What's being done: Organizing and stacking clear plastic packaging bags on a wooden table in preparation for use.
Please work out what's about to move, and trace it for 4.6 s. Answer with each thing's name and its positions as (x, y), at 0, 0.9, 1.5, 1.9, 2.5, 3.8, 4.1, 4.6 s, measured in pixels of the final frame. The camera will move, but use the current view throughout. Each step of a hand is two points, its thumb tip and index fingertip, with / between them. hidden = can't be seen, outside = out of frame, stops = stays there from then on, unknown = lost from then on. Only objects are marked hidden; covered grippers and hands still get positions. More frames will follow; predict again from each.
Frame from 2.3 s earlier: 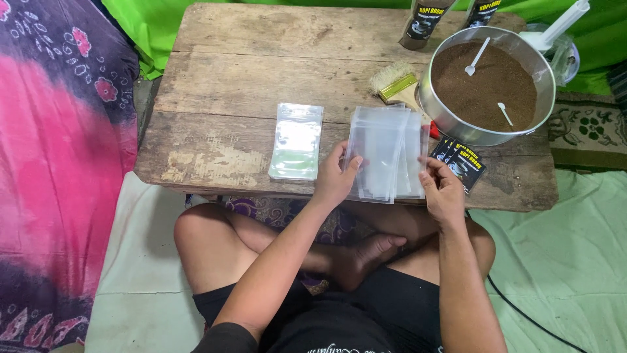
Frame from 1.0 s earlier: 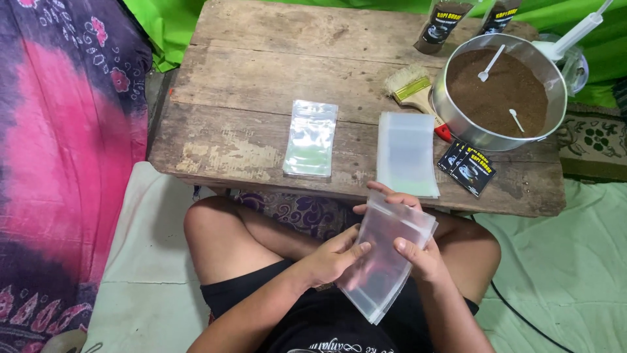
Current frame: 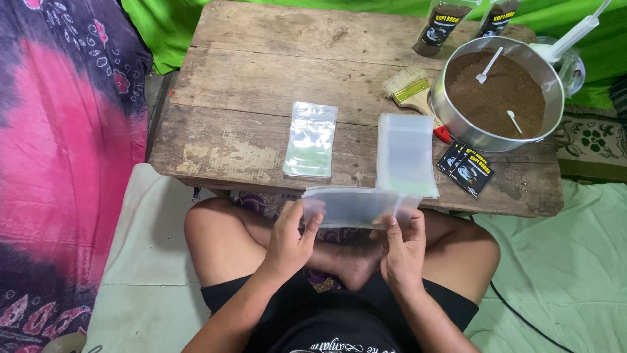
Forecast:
stack of clear plastic bags: (311, 140) (311, 140) (319, 138) (327, 138) (315, 131) stops
small bunch of clear plastic bags: (355, 208) (327, 136) hidden hidden hidden hidden hidden hidden
left hand: (323, 210)/(322, 207) (305, 143)/(303, 124) (312, 142)/(305, 138) (314, 127)/(315, 129) (288, 145)/(281, 118) (289, 140)/(279, 124) (289, 141)/(282, 128) (289, 152)/(285, 141)
right hand: (392, 216)/(394, 212) (346, 147)/(345, 139) (332, 153)/(335, 136) (334, 141)/(359, 108) (342, 148)/(346, 120) (344, 146)/(349, 133) (339, 146)/(344, 139) (344, 130)/(342, 116)

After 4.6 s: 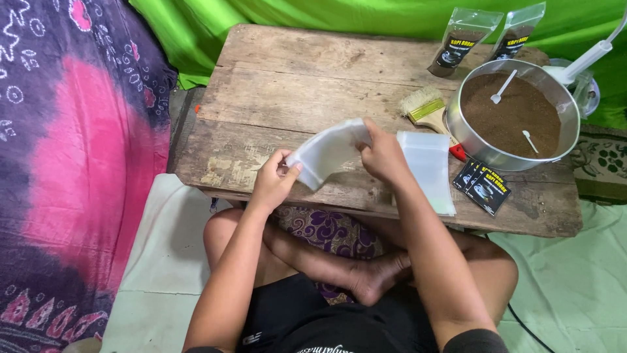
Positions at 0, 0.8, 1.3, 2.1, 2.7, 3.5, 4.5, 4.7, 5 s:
stack of clear plastic bags: (328, 150) (308, 155) (303, 151) stops
small bunch of clear plastic bags: hidden hidden hidden (403, 166) (395, 158) (378, 154) (386, 160) stops
left hand: (300, 168)/(297, 157) (294, 159)/(289, 161) (360, 162)/(351, 168) (379, 168)/(373, 163) (380, 166)/(377, 164) (372, 156)/(367, 153) (372, 165)/(373, 151) stops
right hand: (354, 147)/(352, 134) (400, 128)/(396, 113) (449, 195)/(454, 182) (431, 194)/(433, 179) (445, 188)/(446, 178) (432, 192)/(444, 185) (438, 181)/(433, 181) (434, 190)/(449, 176) (441, 189)/(454, 175)

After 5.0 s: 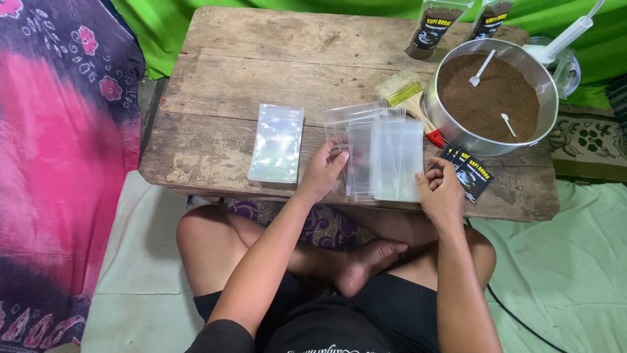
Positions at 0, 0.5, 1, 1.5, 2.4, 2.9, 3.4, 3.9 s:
small bunch of clear plastic bags: (361, 150) (372, 154) (383, 169) (374, 262) (371, 250) (321, 193) (286, 132) (344, 161)
left hand: (350, 157)/(352, 141) (348, 155)/(351, 142) (360, 168)/(358, 150) (361, 252)/(370, 237) (327, 260)/(336, 243) (264, 197)/(275, 181) (245, 137)/(248, 130) (305, 169)/(312, 161)
right hand: (419, 178)/(432, 163) (433, 176)/(434, 173) (415, 179)/(417, 177) (384, 245)/(369, 187) (392, 247)/(394, 204) (353, 199)/(351, 185) (320, 144)/(318, 131) (367, 170)/(370, 162)

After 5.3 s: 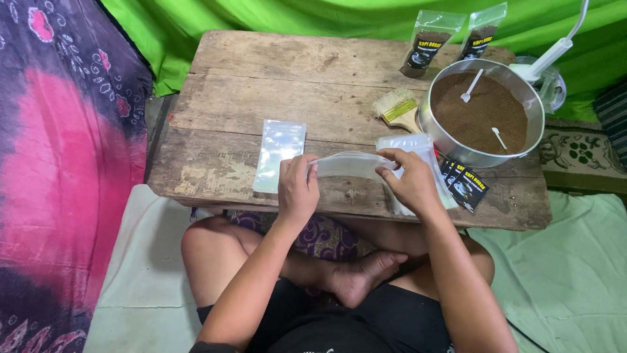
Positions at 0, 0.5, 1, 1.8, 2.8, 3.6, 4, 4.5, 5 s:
small bunch of clear plastic bags: (351, 164) (353, 166) (354, 165) (354, 163) (354, 162) (335, 172) (288, 128) (269, 129) (258, 127)
left hand: (315, 163)/(320, 160) (321, 164)/(329, 147) (321, 168)/(323, 154) (318, 166)/(320, 155) (319, 166)/(315, 160) (301, 191)/(289, 170) (267, 148)/(266, 143) (252, 148)/(253, 143) (247, 147)/(247, 142)
right hand: (379, 173)/(379, 155) (381, 178)/(382, 157) (388, 179)/(390, 155) (388, 176)/(389, 160) (393, 176)/(388, 171) (349, 195)/(351, 192) (331, 161)/(329, 150) (299, 194)/(290, 173) (297, 195)/(292, 178)

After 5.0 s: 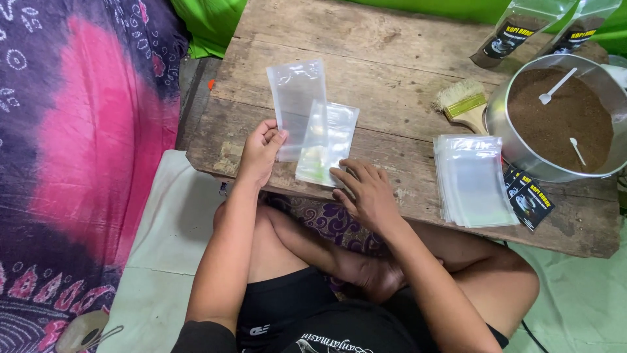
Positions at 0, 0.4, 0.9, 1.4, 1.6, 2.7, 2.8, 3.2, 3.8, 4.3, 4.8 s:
small bunch of clear plastic bags: (299, 110) (296, 108) (296, 107) (282, 99) (285, 99) (273, 97) (285, 102) (277, 96) (286, 101) (293, 106) (307, 105)
left hand: (285, 132)/(284, 125) (283, 130)/(282, 125) (283, 130)/(281, 124) (273, 125)/(271, 120) (274, 125)/(273, 120) (273, 124)/(270, 118) (280, 128)/(278, 121) (274, 125)/(272, 117) (281, 127)/(279, 120) (285, 128)/(283, 122) (296, 141)/(292, 133)
right hand: (335, 191)/(331, 171) (338, 187)/(336, 174) (346, 167)/(345, 165) (347, 171)/(342, 166) (346, 190)/(336, 169) (355, 85)/(355, 79) (346, 83)/(348, 80) (347, 130)/(353, 109) (353, 112)/(354, 99) (364, 104)/(361, 89) (354, 146)/(360, 109)

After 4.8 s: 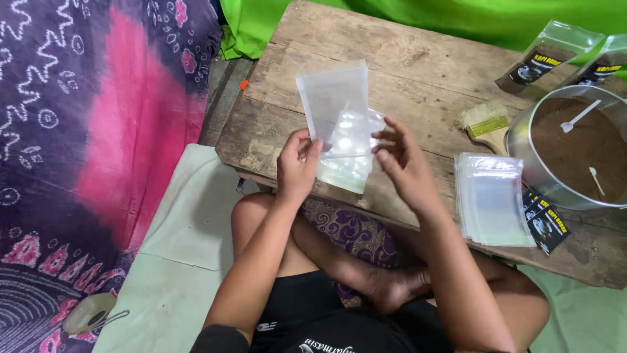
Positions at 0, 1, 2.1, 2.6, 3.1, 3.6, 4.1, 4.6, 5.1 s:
stack of clear plastic bags: (351, 154) (351, 145) (383, 162) (368, 157) (372, 156) stops
left hand: (322, 142)/(319, 135) (356, 190)/(337, 150) (356, 155)/(352, 144) (340, 168)/(335, 137) (341, 165)/(334, 135) (339, 164)/(329, 137) (341, 163)/(327, 137) (348, 172)/(343, 140) (348, 165)/(335, 138)
right hand: (378, 152)/(387, 118) (366, 112)/(363, 103) (399, 176)/(422, 153) (394, 187)/(402, 159) (400, 178)/(407, 155) (426, 175)/(462, 137) (408, 174)/(449, 129) (388, 181)/(417, 146) (396, 181)/(406, 158)

